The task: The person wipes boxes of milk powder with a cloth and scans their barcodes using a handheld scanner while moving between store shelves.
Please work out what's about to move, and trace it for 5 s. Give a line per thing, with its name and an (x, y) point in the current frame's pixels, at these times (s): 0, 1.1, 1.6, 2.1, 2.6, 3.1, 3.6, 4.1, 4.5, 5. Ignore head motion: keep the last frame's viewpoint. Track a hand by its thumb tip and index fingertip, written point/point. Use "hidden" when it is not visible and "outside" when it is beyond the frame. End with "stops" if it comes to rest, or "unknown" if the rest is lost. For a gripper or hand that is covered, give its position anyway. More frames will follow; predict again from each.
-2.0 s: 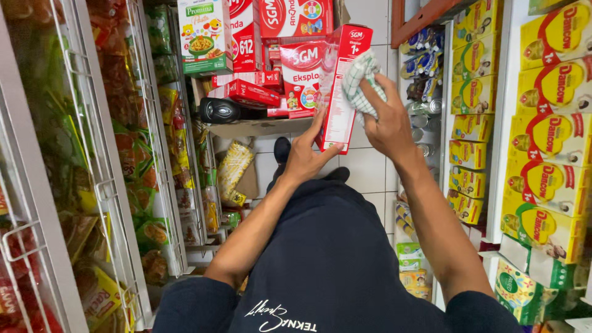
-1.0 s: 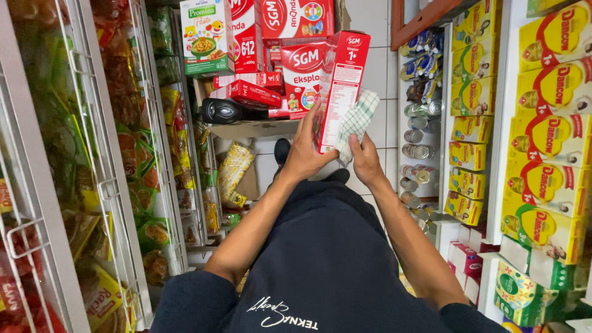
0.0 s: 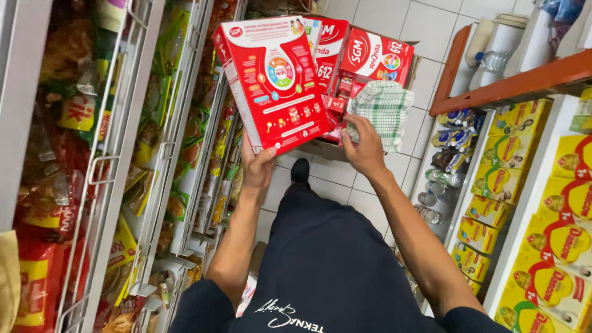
large red SGM Eksplor 1+ milk box: (275, 83) (240, 106) (285, 121) (415, 151) (440, 178) (444, 168) (454, 170) (545, 234) (549, 264) (577, 233)
green and white checked cloth: (381, 113) (381, 126) stops
black handheld barcode scanner: hidden (300, 108) (365, 149) (436, 213) (458, 242) (409, 228) (406, 234) (522, 266) (529, 305) (546, 302)
left hand: (272, 150)/(258, 114) (247, 163)/(230, 129) (272, 179)/(265, 141) (375, 196)/(383, 157) (404, 197)/(407, 177) (410, 174)/(425, 173) (421, 185)/(431, 177) (461, 268)/(496, 225) (483, 256)/(525, 240) (513, 225)/(519, 202)
right hand: (342, 133)/(347, 118) (297, 124)/(311, 99) (354, 164)/(368, 132) (426, 220)/(437, 202) (444, 243)/(457, 232) (397, 241)/(411, 233) (394, 247)/(412, 235) (497, 254)/(531, 249) (533, 303)/(525, 266) (535, 295)/(543, 289)

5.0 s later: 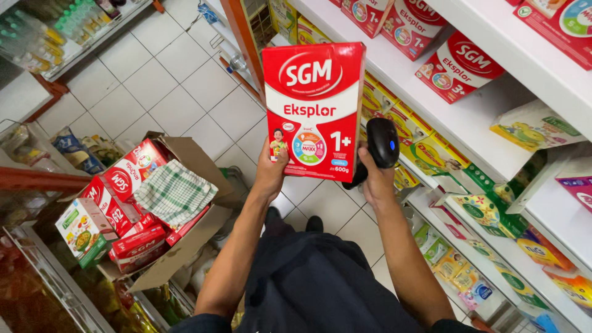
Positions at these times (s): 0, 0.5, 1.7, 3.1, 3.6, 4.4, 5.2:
large red SGM Eksplor 1+ milk box: (313, 111) (387, 57) outside outside hidden hidden hidden
black handheld barcode scanner: (381, 143) (440, 130) (577, 83) outside outside outside outside
left hand: (284, 147)/(284, 131) (342, 115)/(329, 75) outside outside unknown
right hand: (362, 151)/(366, 142) (403, 138)/(424, 122) (533, 68)/(564, 63) outside outside outside outside

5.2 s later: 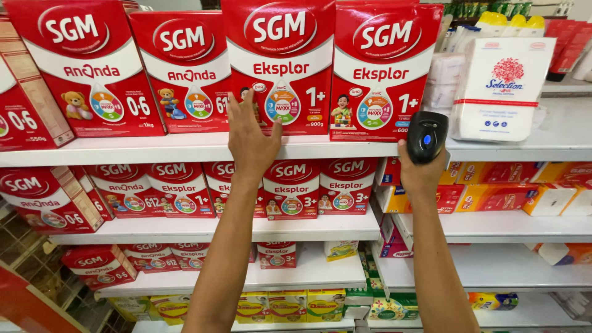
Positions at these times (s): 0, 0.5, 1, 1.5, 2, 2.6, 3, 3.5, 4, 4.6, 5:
large red SGM Eksplor 1+ milk box: (381, 74) (365, 71) (358, 69) (348, 81) hidden hidden hidden hidden hidden hidden hidden
black handheld barcode scanner: (426, 137) (402, 140) (397, 146) (380, 176) (260, 309) outside outside outside outside outside outside
left hand: (281, 121)/(249, 89) (345, 150)/(333, 122) (341, 150)/(323, 126) (324, 171)/(319, 151) outside outside outside outside outside outside outside
right hand: (400, 142)/(432, 132) (382, 148)/(397, 135) (376, 158)/(385, 145) (366, 181)/(391, 157) (245, 326)/(250, 316) outside outside outside outside outside outside

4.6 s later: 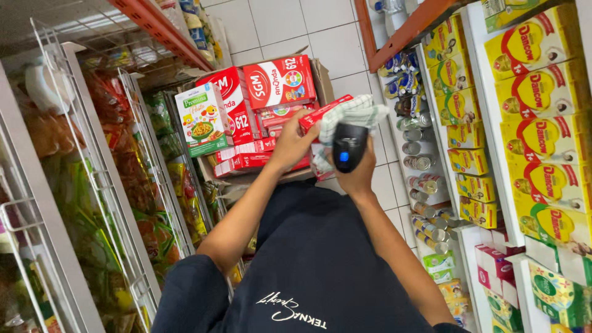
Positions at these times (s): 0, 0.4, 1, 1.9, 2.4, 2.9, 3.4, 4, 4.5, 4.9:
green and white checked cloth: (352, 117) (338, 154) (365, 154) (378, 161) (424, 155) (400, 160) (438, 131) (280, 112) stops
black handheld barcode scanner: (349, 147) (339, 174) (384, 153) (387, 166) (428, 165) (407, 172) (438, 153) (380, 141) (400, 171) (422, 178)
small red SGM Eksplor 1+ milk box: (322, 120) (312, 126) (332, 152) (349, 164) (368, 142) (348, 114) (331, 116) (347, 131) (372, 152) (386, 120)
left hand: (318, 123)/(316, 116) (287, 106)/(294, 104) (302, 108)/(320, 116) (360, 161)/(357, 127) (350, 119)/(363, 128) (343, 117)/(354, 113) (319, 119)/(330, 111) (336, 121)/(348, 121) (374, 142)/(380, 138) (377, 124)/(380, 117)
right hand: (330, 151)/(346, 137) (330, 178)/(337, 161) (357, 171)/(363, 148) (359, 172)/(368, 160) (396, 164)/(409, 154) (377, 173)/(392, 161) (405, 150)/(418, 144) (366, 148)/(363, 136) (379, 162)/(384, 161) (396, 167)/(404, 162)

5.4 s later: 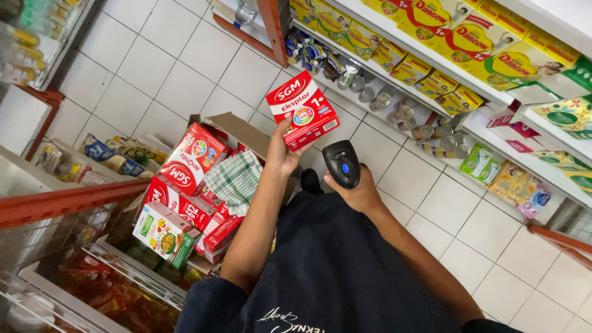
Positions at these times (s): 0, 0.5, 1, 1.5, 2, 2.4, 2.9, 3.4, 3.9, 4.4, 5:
black handheld barcode scanner: (341, 164) (375, 153) (435, 110) outside (467, 0) outside outside outside outside outside (404, 19)
small red SGM Eksplor 1+ milk box: (302, 111) (327, 109) (413, 69) outside outside outside outside outside outside outside outside
left hand: (288, 117)/(300, 113) (312, 123)/(312, 108) (378, 90)/(370, 60) outside (451, 3)/outside outside outside outside outside outside (372, 25)/(370, 13)
right hand: (326, 178)/(329, 174) (352, 166)/(358, 155) (407, 111)/(413, 109) (440, 9)/(443, 17) (441, 3)/outside outside outside outside outside outside (383, 32)/(385, 19)

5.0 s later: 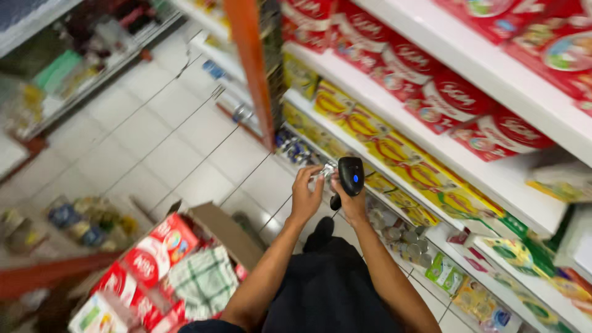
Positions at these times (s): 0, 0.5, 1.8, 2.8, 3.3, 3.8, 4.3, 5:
green and white checked cloth: (204, 281) (178, 289) (153, 296) (123, 314) (149, 302) (150, 275) (180, 290) (181, 296)
black handheld barcode scanner: (351, 176) (250, 251) (194, 253) (177, 270) (201, 270) (210, 235) (206, 239) (199, 244)
small red SGM Eksplor 1+ milk box: hidden outside (139, 327) (162, 267) (171, 260) (178, 287) (180, 305) (190, 290)
left hand: (322, 178)/(321, 169) (224, 260)/(218, 254) (118, 327)/(117, 320) (159, 282)/(173, 267) (154, 273)/(158, 266) (163, 280)/(167, 261) (172, 288)/(180, 277) (152, 278)/(176, 263)
right hand: (333, 182)/(336, 172) (245, 269)/(245, 261) (186, 273)/(193, 256) (174, 282)/(170, 269) (198, 274)/(192, 262) (196, 250)/(193, 233) (196, 263)/(201, 255) (186, 288)/(187, 281)

